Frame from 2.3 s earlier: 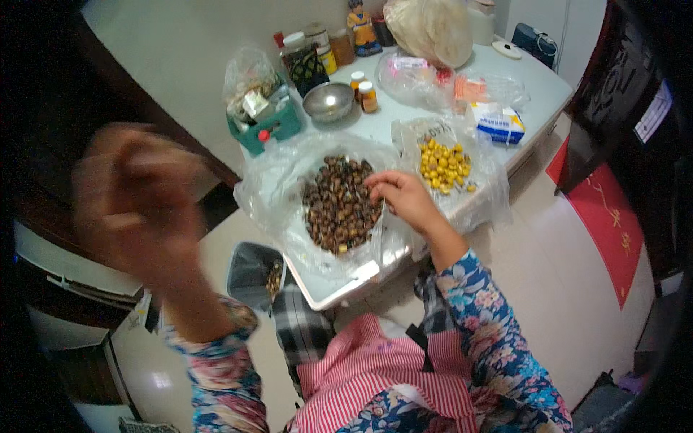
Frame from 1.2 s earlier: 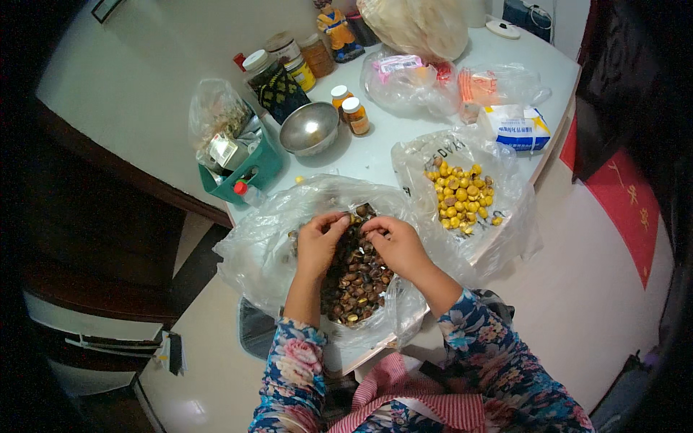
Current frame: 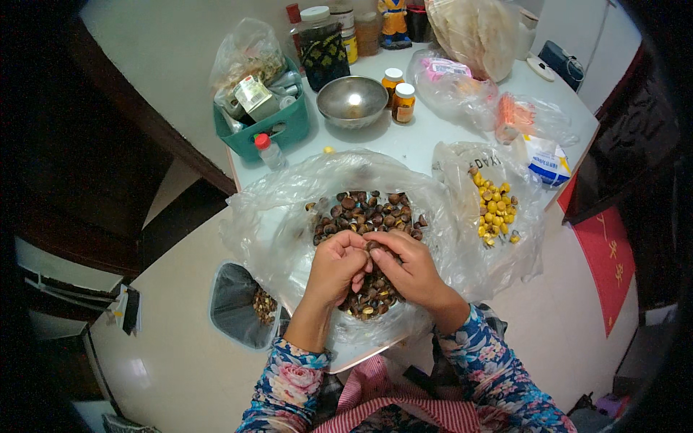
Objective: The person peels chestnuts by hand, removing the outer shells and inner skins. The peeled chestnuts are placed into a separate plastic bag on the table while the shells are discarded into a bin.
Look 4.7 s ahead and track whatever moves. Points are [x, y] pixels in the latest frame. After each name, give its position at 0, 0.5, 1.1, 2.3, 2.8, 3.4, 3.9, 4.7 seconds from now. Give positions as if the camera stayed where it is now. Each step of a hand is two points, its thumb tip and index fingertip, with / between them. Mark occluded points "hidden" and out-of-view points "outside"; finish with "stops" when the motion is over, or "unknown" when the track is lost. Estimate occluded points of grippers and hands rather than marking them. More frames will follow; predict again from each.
small chestnut: [371, 247] [378, 242] [384, 234] [377, 245] [379, 248] [382, 244] [391, 238] hidden
handful of brown chestnut shell pieces: hidden hidden hidden hidden hidden hidden [343, 255] [329, 245]
left hand: [366, 253]/[367, 248] [374, 246]/[369, 245] [380, 248]/[377, 243] [373, 248]/[370, 245] [380, 251]/[377, 247] [376, 246]/[376, 242] [345, 231]/[352, 230] [330, 225]/[336, 227]
right hand: [378, 252]/[373, 237] [384, 246]/[380, 233] [395, 230]/[379, 228] [380, 244]/[380, 242] [383, 248]/[385, 241] [390, 237]/[384, 237] [398, 238]/[385, 226] [393, 223]/[390, 212]

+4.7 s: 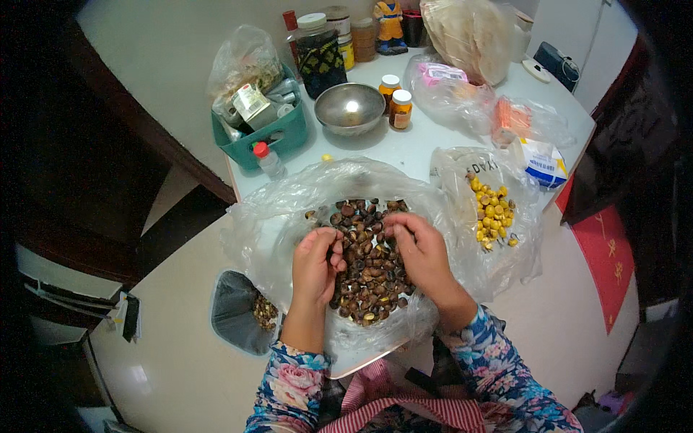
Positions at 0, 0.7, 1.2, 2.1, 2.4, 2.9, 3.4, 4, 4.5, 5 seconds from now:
small chestnut: hidden hidden hidden [359, 237] [360, 239] [359, 240] [366, 240] [372, 236] stops
handful of brown chestnut shell pieces: [329, 252] [324, 253] [315, 252] [339, 250] hidden hidden hidden hidden hidden hidden
left hand: [330, 232]/[336, 234] [308, 229]/[328, 229] [311, 231]/[322, 236] [360, 244]/[359, 243] [364, 244]/[360, 250] [360, 239]/[357, 249] [360, 235]/[360, 243] [365, 235]/[365, 241] [366, 234]/[365, 240] [357, 232]/[364, 237]
right hand: [392, 229]/[389, 219] [350, 226]/[350, 214] [359, 220]/[358, 211] [366, 237]/[365, 233] [369, 243]/[366, 239] [367, 244]/[366, 239] [372, 234]/[368, 232] [377, 229]/[368, 231] [381, 224]/[371, 229] [386, 221]/[375, 224]

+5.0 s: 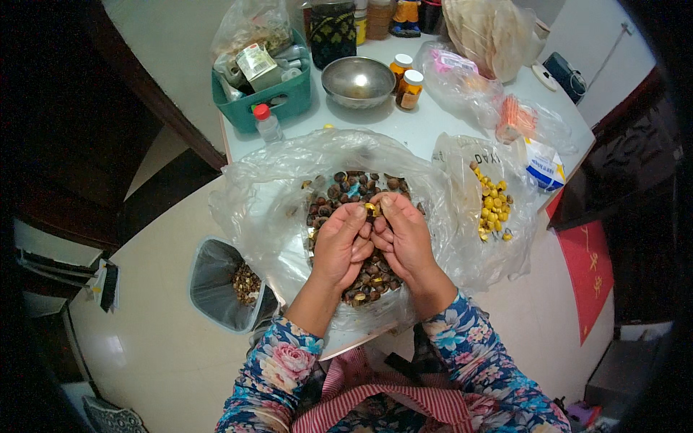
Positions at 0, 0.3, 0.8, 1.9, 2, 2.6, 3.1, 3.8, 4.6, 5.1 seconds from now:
small chestnut: [371, 209] [364, 207] [367, 211] [363, 215] [363, 216] [368, 216] [364, 223] [368, 223] [366, 221] [372, 219]
left hand: [357, 207]/[363, 213] [349, 204]/[360, 210] [356, 206]/[360, 214] [364, 227]/[357, 220] [364, 227]/[357, 218] [342, 213]/[351, 213] [363, 229]/[361, 221] [370, 227]/[363, 223] [364, 227]/[360, 222] [359, 222]/[359, 217]
right hand: [388, 198]/[376, 201] [385, 205]/[377, 205] [374, 212]/[373, 224] [369, 215]/[369, 227] [368, 215]/[369, 227] [376, 209]/[374, 223] [368, 221]/[373, 232] [372, 220]/[370, 236] [372, 217]/[371, 231] [380, 208]/[376, 230]

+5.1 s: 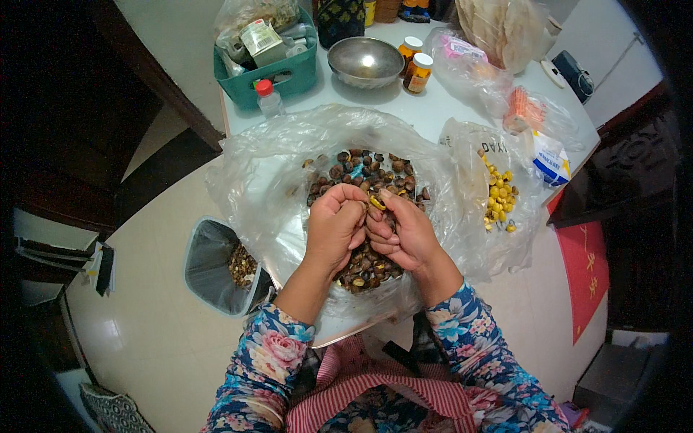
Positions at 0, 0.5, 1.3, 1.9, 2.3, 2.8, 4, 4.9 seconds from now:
left hand: [362, 205]/[362, 199] [366, 200]/[365, 193] [375, 201]/[371, 198] [355, 207]/[359, 210] [377, 200]/[379, 207] [332, 251]/[344, 239] [380, 268]/[365, 258] [383, 218]/[381, 202]
right hand: [385, 191]/[380, 214] [387, 189]/[384, 214] [381, 204]/[379, 213] [372, 213]/[381, 215] [408, 208]/[404, 208] [523, 175]/[516, 174] [406, 251]/[403, 244] [391, 210]/[389, 205]

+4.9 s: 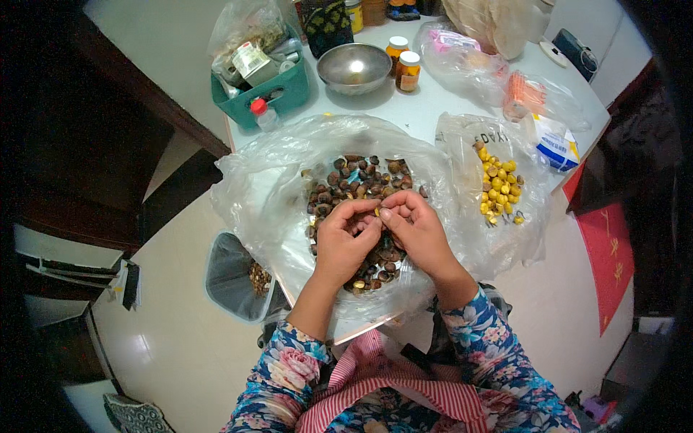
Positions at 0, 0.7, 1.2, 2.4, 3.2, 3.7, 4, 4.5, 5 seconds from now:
small chestnut: [378, 212] [374, 220] [373, 221] [384, 224] [375, 225] [390, 216] [390, 216] [386, 228] [388, 235]
handful of brown chestnut shell pieces: hidden hidden hidden [362, 231] [372, 232] [378, 232] [366, 235] hidden hidden
left hand: [379, 220]/[376, 204] [375, 224]/[371, 215] [366, 224]/[366, 217] [383, 223]/[385, 220] [377, 226]/[374, 227] [376, 229]/[377, 225] [370, 218]/[377, 221] [380, 221]/[382, 230] [383, 232]/[389, 236]
right hand: [385, 211]/[384, 206] [376, 222]/[381, 214] [379, 218]/[378, 214] [387, 218]/[386, 211] [379, 227]/[379, 219] [397, 205]/[386, 210] [400, 202]/[385, 208] [390, 217]/[381, 220] [388, 224]/[379, 224]

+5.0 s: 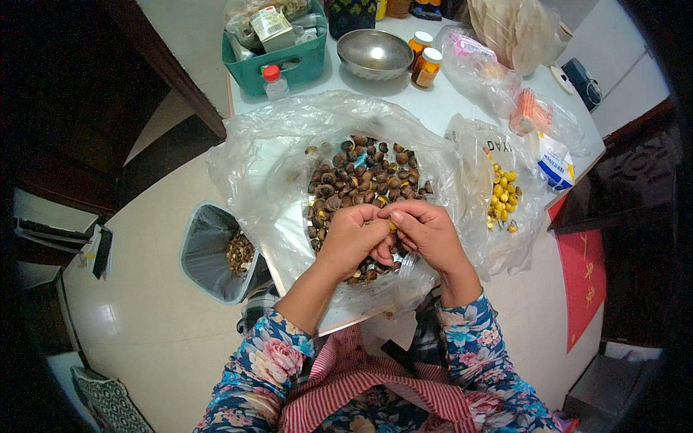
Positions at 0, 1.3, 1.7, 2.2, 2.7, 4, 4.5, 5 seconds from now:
small chestnut: [392, 225] [393, 204] hidden hidden hidden hidden hidden hidden
handful of brown chestnut shell pieces: hidden [352, 214] [248, 225] hidden hidden hidden hidden hidden
left hand: [388, 222]/[392, 227] [353, 206]/[361, 206] [228, 217]/[239, 216] [194, 232]/[188, 229] [350, 188]/[349, 177] [377, 204]/[373, 191] [379, 204]/[375, 188] [385, 206]/[380, 197]
right hand: [395, 215]/[384, 214] [407, 197]/[396, 196] [424, 356]/[392, 355] [384, 202]/[378, 204] [399, 192]/[396, 193] [401, 211]/[405, 200] [399, 202]/[403, 194] [394, 201]/[389, 194]

